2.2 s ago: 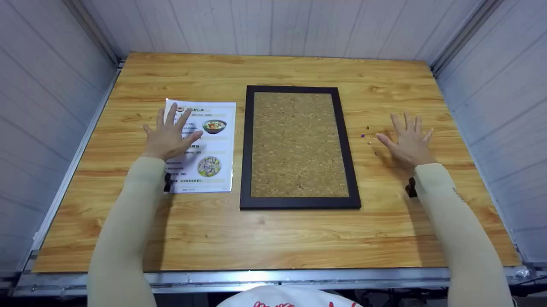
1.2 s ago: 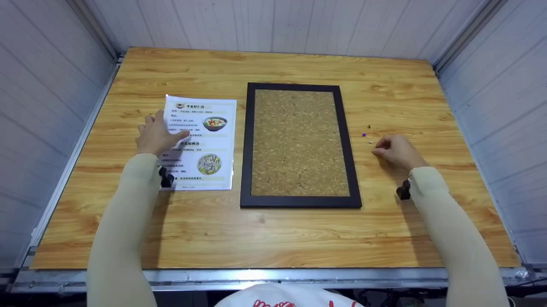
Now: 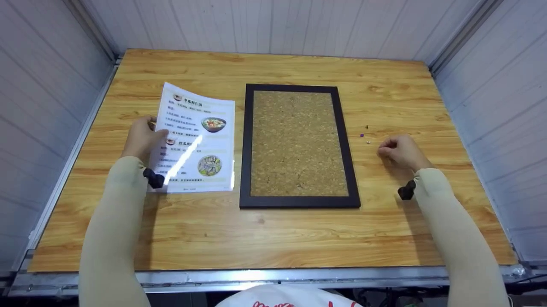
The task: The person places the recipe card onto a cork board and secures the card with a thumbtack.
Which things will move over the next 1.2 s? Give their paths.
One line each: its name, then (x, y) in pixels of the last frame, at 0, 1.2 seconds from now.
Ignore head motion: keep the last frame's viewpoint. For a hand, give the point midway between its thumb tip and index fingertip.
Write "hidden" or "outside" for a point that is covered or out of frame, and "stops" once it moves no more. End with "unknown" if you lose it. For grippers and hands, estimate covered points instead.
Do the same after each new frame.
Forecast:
laminated recipe card: (195, 141) (210, 102)
left hand: (163, 125) (165, 92)

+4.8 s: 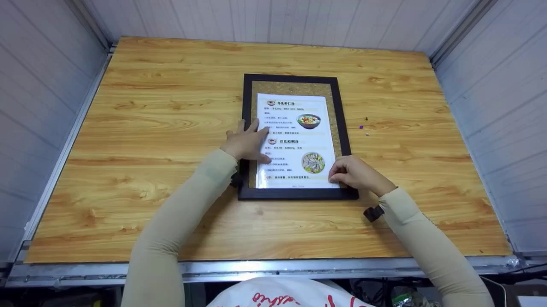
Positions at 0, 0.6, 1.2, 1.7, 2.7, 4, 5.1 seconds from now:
metallic thumbtack: (367, 134) (367, 134) (367, 134) (367, 134) hidden (361, 133) (289, 156)
right hand: (327, 179) (327, 179) (327, 178) (330, 177) (349, 142) (358, 132) (288, 155)

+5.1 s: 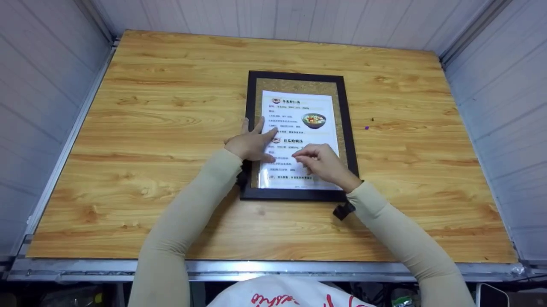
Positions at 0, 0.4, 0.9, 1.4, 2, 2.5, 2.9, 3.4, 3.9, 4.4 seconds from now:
metallic thumbtack: (293, 156) (275, 165) (268, 175) stops
right hand: (292, 155) (273, 166) (265, 174) (264, 174) (263, 174) (265, 175) (270, 170) (310, 130) (359, 113) (365, 125)

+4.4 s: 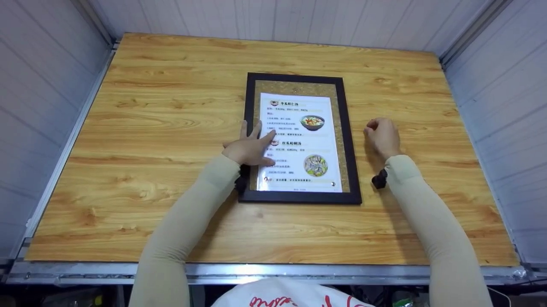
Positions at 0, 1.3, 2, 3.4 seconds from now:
purple thumbtack: (367, 128) (340, 105) (324, 103) (323, 104)
right hand: (364, 126) (338, 104) (322, 102) (320, 102)

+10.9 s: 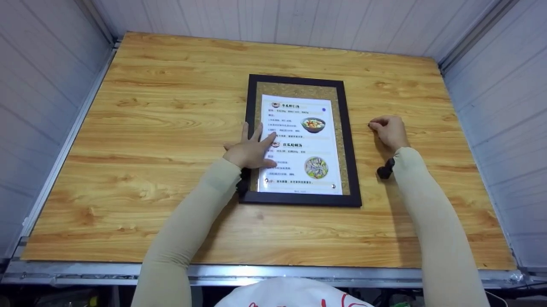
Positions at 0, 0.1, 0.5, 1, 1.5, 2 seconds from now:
dark thumbtack: (370, 125) (370, 125) (369, 126) (358, 117) (333, 107) (307, 101)
right hand: (368, 122) (368, 122) (366, 124) (356, 116) (330, 107) (305, 101)

